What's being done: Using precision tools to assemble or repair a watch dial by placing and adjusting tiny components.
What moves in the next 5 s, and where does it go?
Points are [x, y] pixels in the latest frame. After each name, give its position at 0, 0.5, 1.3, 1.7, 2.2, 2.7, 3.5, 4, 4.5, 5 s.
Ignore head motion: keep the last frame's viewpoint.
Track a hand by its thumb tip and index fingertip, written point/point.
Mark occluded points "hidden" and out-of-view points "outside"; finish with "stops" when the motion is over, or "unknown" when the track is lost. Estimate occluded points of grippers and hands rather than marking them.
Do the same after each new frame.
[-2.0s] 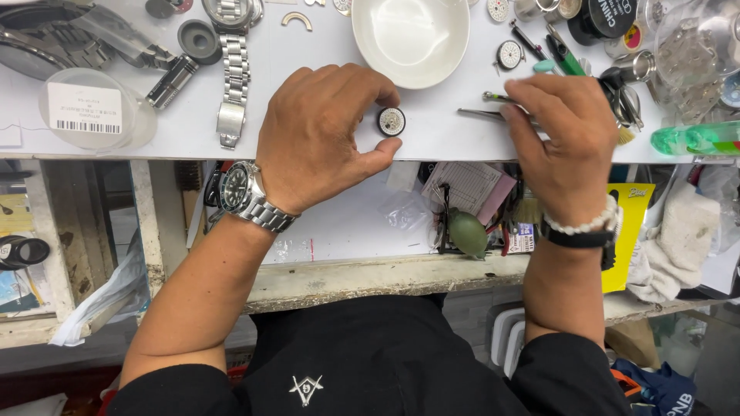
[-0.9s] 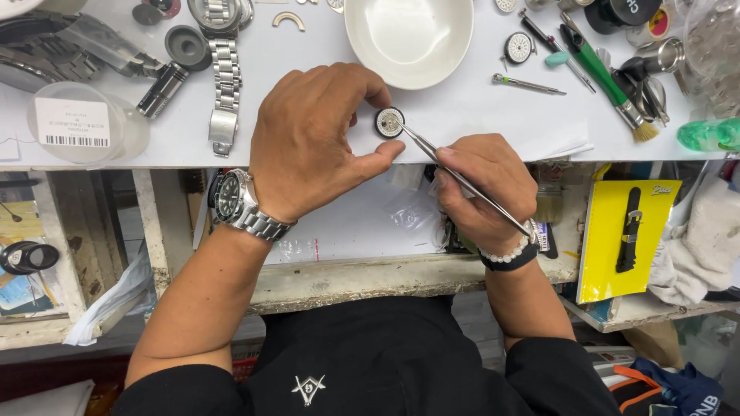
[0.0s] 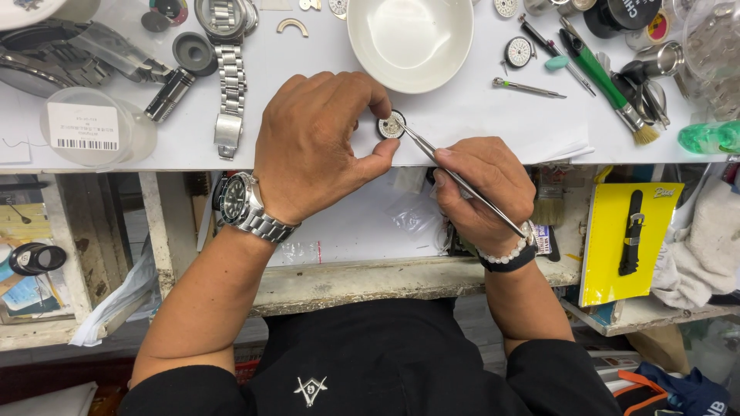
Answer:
steel tweezers: [462, 181] [461, 181] [462, 183] [466, 183] [473, 189] [618, 151] [536, 145] [494, 141] stops
round black-rimmed watch movement: [391, 125] [390, 125] [390, 125] [390, 125] [391, 125] [395, 125] [386, 116] [414, 138] [430, 138] [429, 139]
round metal movement holder: [538, 3] [538, 3] [538, 3] [538, 3] [538, 3] [538, 3] [477, 104] [427, 141] [430, 141] [436, 140]
left hand: [387, 122]/[378, 115] [387, 125]/[378, 116] [386, 128]/[377, 117] [386, 130]/[378, 117] [390, 134]/[390, 112] [398, 132]/[390, 114] [384, 127]/[367, 101] [406, 147]/[398, 120] [417, 151]/[427, 111] [424, 154]/[423, 101]
right hand: [441, 167]/[440, 155] [439, 167]/[439, 156] [440, 168]/[440, 156] [444, 169]/[446, 158] [448, 176]/[451, 165] [605, 136]/[601, 115] [467, 103]/[489, 78] [430, 163]/[461, 106] [439, 158]/[460, 112] [437, 158]/[459, 114]

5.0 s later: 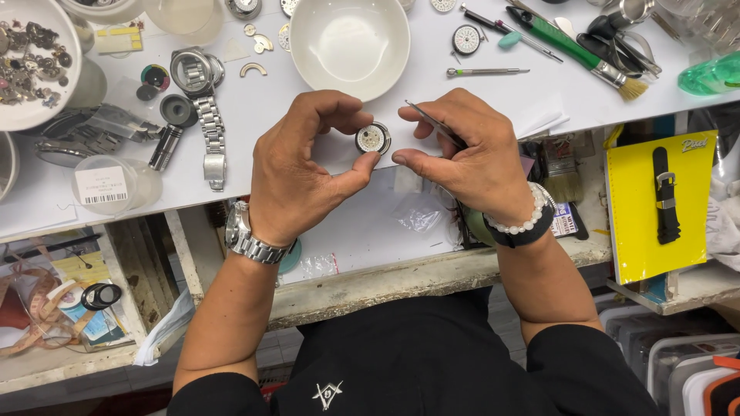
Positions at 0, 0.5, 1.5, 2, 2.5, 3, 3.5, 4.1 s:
steel tweezers: [441, 128] [440, 132] [430, 173] [429, 174] [435, 174] [442, 140] [440, 152] [447, 141]
round black-rimmed watch movement: [370, 139] [374, 139] [342, 131] stops
round metal movement holder: [375, 139] [374, 139] [339, 134] stops
tiny brass watch plate: hidden hidden hidden hidden hidden hidden [340, 135] [344, 110]
left hand: [374, 153]/[351, 107] [382, 148]/[356, 106] [361, 149]/[320, 119] [359, 146]/[318, 122] [360, 146]/[323, 119] [360, 153]/[317, 115] [349, 149]/[318, 114] [352, 150]/[319, 114]
right hand: [396, 154]/[404, 110] [396, 153]/[401, 116] [401, 161]/[402, 145] [401, 162]/[401, 148] [401, 154]/[402, 139] [411, 141]/[420, 116] [400, 155]/[403, 135] [408, 134]/[411, 116]

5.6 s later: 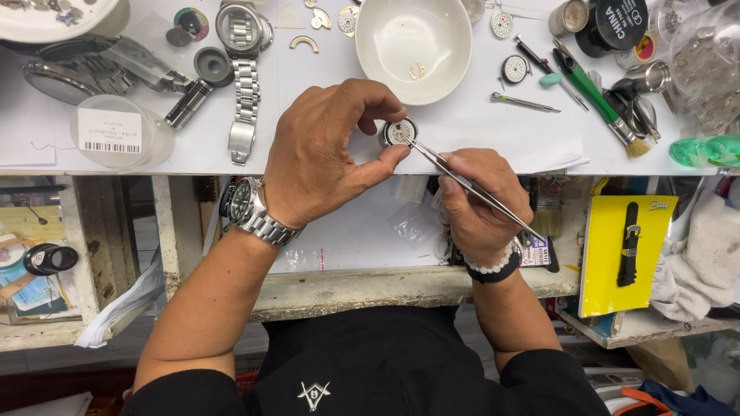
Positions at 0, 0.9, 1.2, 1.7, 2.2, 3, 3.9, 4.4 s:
steel tweezers: [476, 191] [479, 191] [478, 192] [471, 195] [481, 159] [504, 186] [498, 187] [514, 169]
tiny brass watch component: hidden hidden hidden [402, 131] [426, 80] [425, 71] stops
right hand: [445, 174]/[453, 161] [446, 175]/[457, 160] [447, 175]/[457, 165] [441, 176]/[447, 174] [459, 138]/[463, 127] [476, 178]/[481, 159] [468, 177]/[469, 160] [494, 162]/[485, 148]

